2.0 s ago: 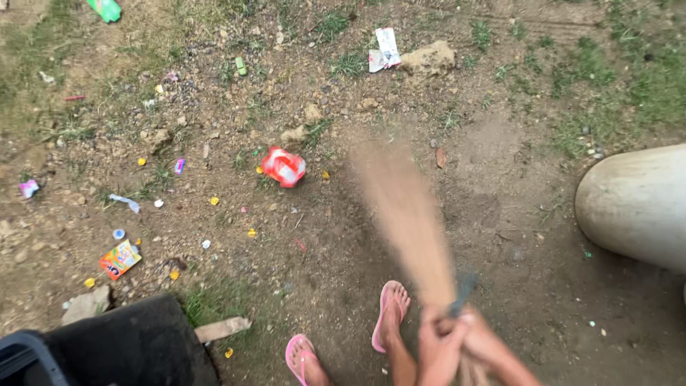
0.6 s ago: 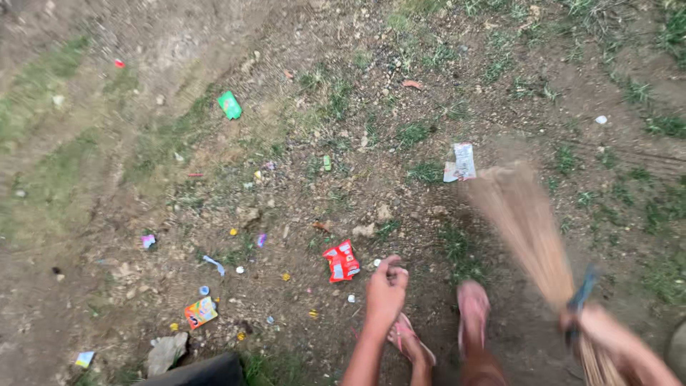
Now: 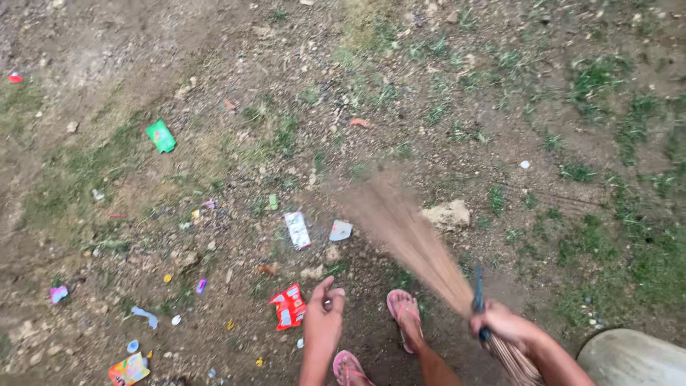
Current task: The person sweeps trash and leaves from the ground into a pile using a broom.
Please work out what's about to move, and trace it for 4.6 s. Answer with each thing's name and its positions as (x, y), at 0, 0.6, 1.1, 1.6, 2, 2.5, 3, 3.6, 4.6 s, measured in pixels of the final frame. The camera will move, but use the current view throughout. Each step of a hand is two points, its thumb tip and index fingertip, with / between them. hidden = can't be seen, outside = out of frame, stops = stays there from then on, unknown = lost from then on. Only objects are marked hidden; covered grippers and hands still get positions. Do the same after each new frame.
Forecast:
stick broom: (434, 268) (521, 250) (525, 234) (391, 268) (365, 304) (178, 374) outside (172, 233) outside
pink and silver sachet: (297, 229) (297, 229) (297, 229) (297, 229) (297, 229) (184, 279) (196, 294) stops
white wrapper scrap: (341, 231) (341, 231) (341, 231) (341, 231) (313, 247) (108, 376) stops
small green toy car: (272, 202) (272, 202) (272, 202) (272, 202) (272, 202) (272, 202) (272, 202) (272, 202) outside
left hand: (340, 294)/(331, 281) (439, 246)/(431, 228) (431, 253)/(426, 239) (374, 270)/(356, 270) (311, 313)/(277, 311) (219, 377)/(227, 361) (129, 339)/(115, 343) (217, 239)/(214, 241) outside
right hand: (472, 330)/(473, 327) (547, 313)/(547, 313) (578, 281)/(580, 278) (410, 297)/(411, 295) (379, 376)/(377, 363) outside (213, 288)/(199, 300) (287, 197)/(301, 201) (190, 374)/(209, 377)

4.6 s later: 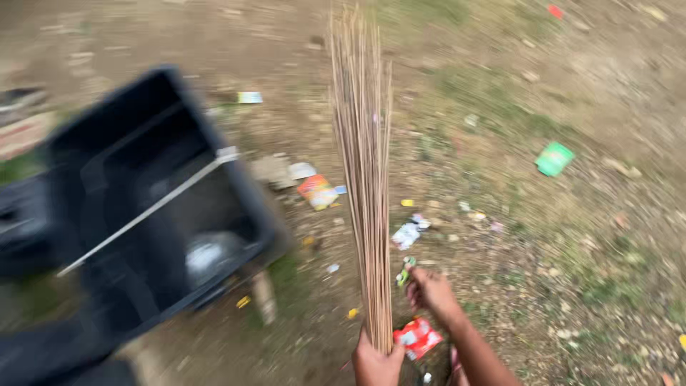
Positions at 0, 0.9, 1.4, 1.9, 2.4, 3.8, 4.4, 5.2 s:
stick broom: (371, 236) outside outside (304, 344) outside outside (197, 334) (199, 305)
left hand: (398, 344)/(383, 322) outside outside outside outside outside (193, 345)/(203, 364) (182, 359)/(197, 356)
right hand: (412, 272)/(411, 291) outside outside outside outside outside (194, 345)/(191, 360) (177, 315)/(174, 321)

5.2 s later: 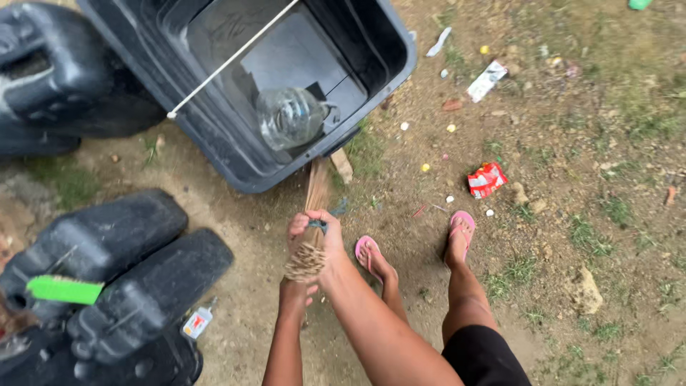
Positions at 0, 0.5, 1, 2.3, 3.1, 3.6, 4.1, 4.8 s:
stick broom: (315, 209) (389, 262) (447, 270) (540, 230) (539, 112) (617, 240) (602, 188) outside
red snack bag: (487, 179) (487, 179) (487, 179) (487, 179) (495, 4) stops
left hand: (305, 267)/(310, 265) (310, 263)/(308, 266) (384, 258)/(382, 256) (506, 221)/(499, 219) (511, 182)/(501, 187) (529, 153)/(522, 155) (572, 88)/(564, 90) outside
right hand: (313, 216)/(313, 222) (396, 280)/(395, 271) (451, 280)/(453, 281) (528, 229)/(520, 239) (539, 176)/(542, 169) (586, 232)/(578, 240) (594, 234)/(592, 237) (674, 251)/(671, 249)

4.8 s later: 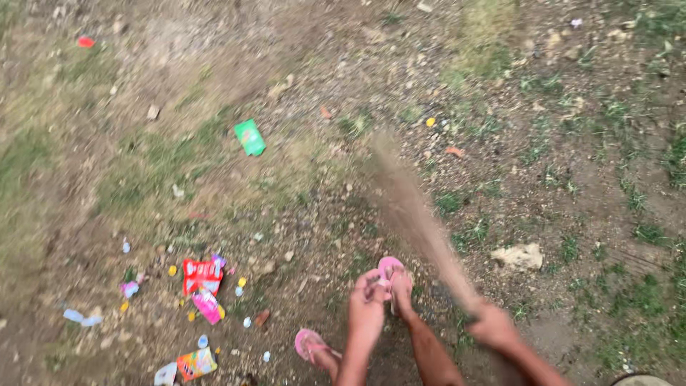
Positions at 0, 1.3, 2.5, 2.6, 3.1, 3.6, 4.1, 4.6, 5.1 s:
stick broom: (439, 252) (405, 188) (261, 243) (207, 256) outside (161, 354) outside outside outside
green packet: (250, 137) (250, 137) outside outside stops
left hand: (381, 285)/(378, 274) (379, 291)/(376, 279) (219, 346)/(222, 334) (202, 355)/(207, 343) (111, 358)/(127, 352) (126, 335)/(135, 341) (263, 344)/(269, 346) outside outside
right hand: (468, 327)/(469, 308) (405, 224)/(409, 214) (265, 270)/(273, 256) (233, 282)/(244, 272) outside unknown

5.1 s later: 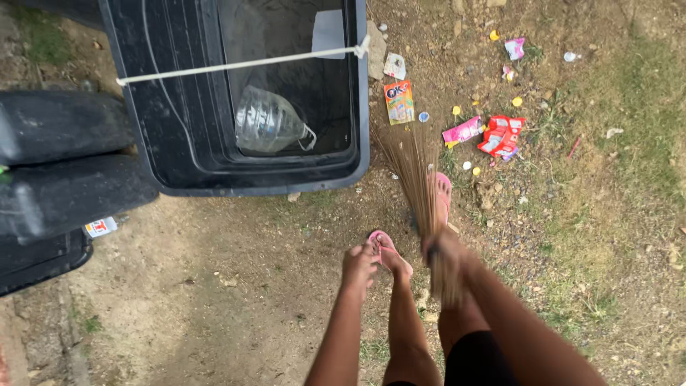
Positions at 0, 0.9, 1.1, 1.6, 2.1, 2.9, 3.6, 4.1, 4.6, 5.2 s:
stick broom: (429, 220) (468, 96) (444, 180) (458, 226) (442, 255) (534, 235) (610, 159) (675, 179) (608, 149) (644, 122)
red snack bag: (502, 136) (502, 136) (502, 136) (502, 136) (502, 136) (507, 85) hidden hidden hidden outside
pink and silver sachet: (462, 132) (462, 132) (462, 132) (470, 108) outside stops
purple candy wrapper: (509, 153) (509, 153) (509, 153) (509, 153) (509, 153) (498, 143) hidden hidden outside outside
left hand: (369, 241)/(375, 250) (426, 152)/(408, 152) (429, 155)/(411, 156) (436, 186)/(418, 182) (391, 257)/(378, 247) (448, 246)/(434, 234) (523, 205)/(504, 197) (581, 197)/(560, 188) (600, 165)/(586, 164) (665, 85)/(646, 81)
right hand: (428, 248)/(425, 249) (459, 154)/(458, 156) (447, 234)/(444, 232) (468, 277)/(468, 265) (433, 307)/(430, 301) (542, 258)/(534, 265) (608, 218)/(601, 228) (680, 216)/(667, 225) (589, 162)/(577, 166) (630, 136)/(610, 145)

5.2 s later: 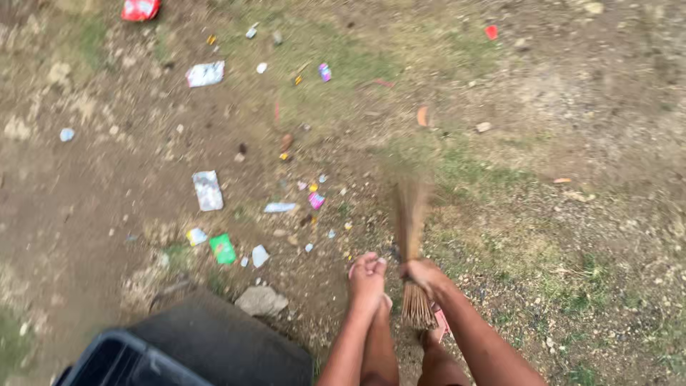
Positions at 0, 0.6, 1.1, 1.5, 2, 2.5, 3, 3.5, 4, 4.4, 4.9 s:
stick broom: (412, 247) (646, 281) (601, 223) (489, 133) (464, 152) (377, 174) (339, 342) (328, 271) (325, 261) (324, 325) (265, 281)
white wrapper scrap: (259, 255) (259, 255) (259, 255) (259, 255) (259, 255) (259, 255) (259, 255) (259, 255) (259, 255) (259, 255) (223, 193)
pale blue plastic strip: (280, 207) (280, 207) (280, 207) (280, 207) (280, 207) (280, 207) (280, 207) (280, 207) (280, 207) (280, 207) (270, 194)
left hand: (383, 262)/(376, 257) (505, 220)/(496, 214) (531, 192)/(513, 187) (494, 165)/(469, 167) (449, 119)/(453, 129) (356, 140)/(378, 112) (317, 190)/(351, 162) (327, 219)/(337, 224) (358, 228)/(368, 230) (331, 304)/(342, 308) (246, 364)/(247, 369)
right hand: (411, 270)/(412, 275) (534, 260)/(530, 264) (587, 265)/(578, 264) (524, 189)/(523, 194) outside/(636, 138) unknown

